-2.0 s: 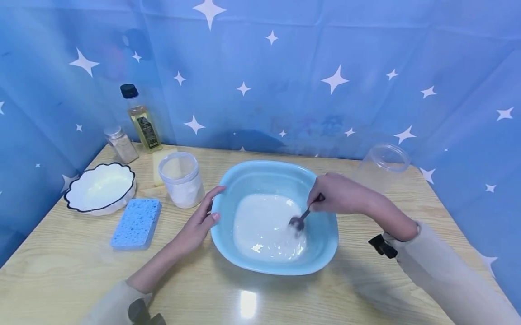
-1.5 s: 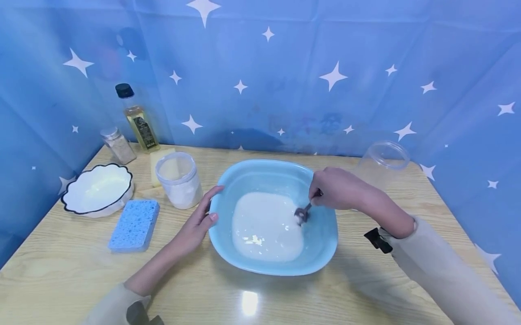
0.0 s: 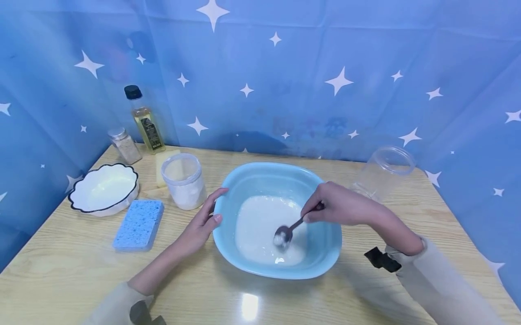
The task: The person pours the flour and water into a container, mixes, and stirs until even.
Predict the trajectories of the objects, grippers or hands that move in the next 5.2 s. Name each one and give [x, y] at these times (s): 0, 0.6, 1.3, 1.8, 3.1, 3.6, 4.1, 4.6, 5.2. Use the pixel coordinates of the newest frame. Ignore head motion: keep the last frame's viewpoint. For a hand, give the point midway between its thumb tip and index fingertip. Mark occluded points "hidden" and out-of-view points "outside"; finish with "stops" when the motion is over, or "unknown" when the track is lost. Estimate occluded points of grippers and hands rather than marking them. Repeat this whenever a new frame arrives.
metal spoon: [295, 225] [295, 202] [303, 213] [272, 218] [266, 199] [262, 207] [270, 242] [313, 230] [269, 196]
right hand: [310, 222] [306, 201] [315, 212] [289, 218] [275, 200] [275, 208] [286, 237] [327, 223] [281, 203]

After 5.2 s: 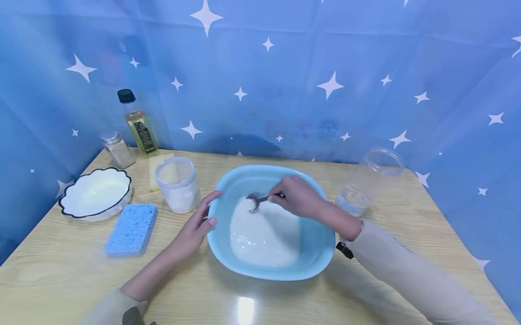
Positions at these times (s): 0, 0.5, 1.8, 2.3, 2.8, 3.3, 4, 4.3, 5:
metal spoon: [264, 199] [278, 241] [303, 232] [287, 197] [253, 204] [280, 241] [281, 195] [266, 231] [274, 215]
right hand: [275, 205] [293, 236] [320, 219] [305, 190] [263, 210] [295, 233] [292, 196] [282, 224] [292, 211]

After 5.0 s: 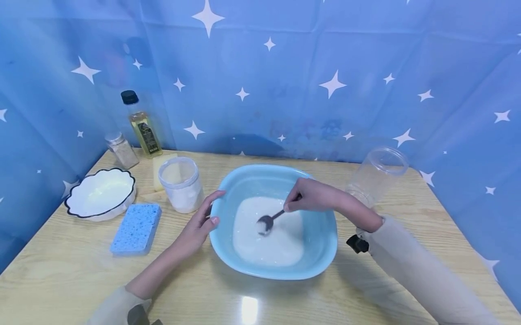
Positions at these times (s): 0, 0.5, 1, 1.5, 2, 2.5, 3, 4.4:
metal spoon: [276, 215] [283, 195] [269, 241] [289, 223] [291, 214] [297, 205] [326, 217] [375, 230]
right hand: [294, 210] [295, 197] [286, 236] [302, 227] [308, 214] [322, 210] [352, 228] [405, 246]

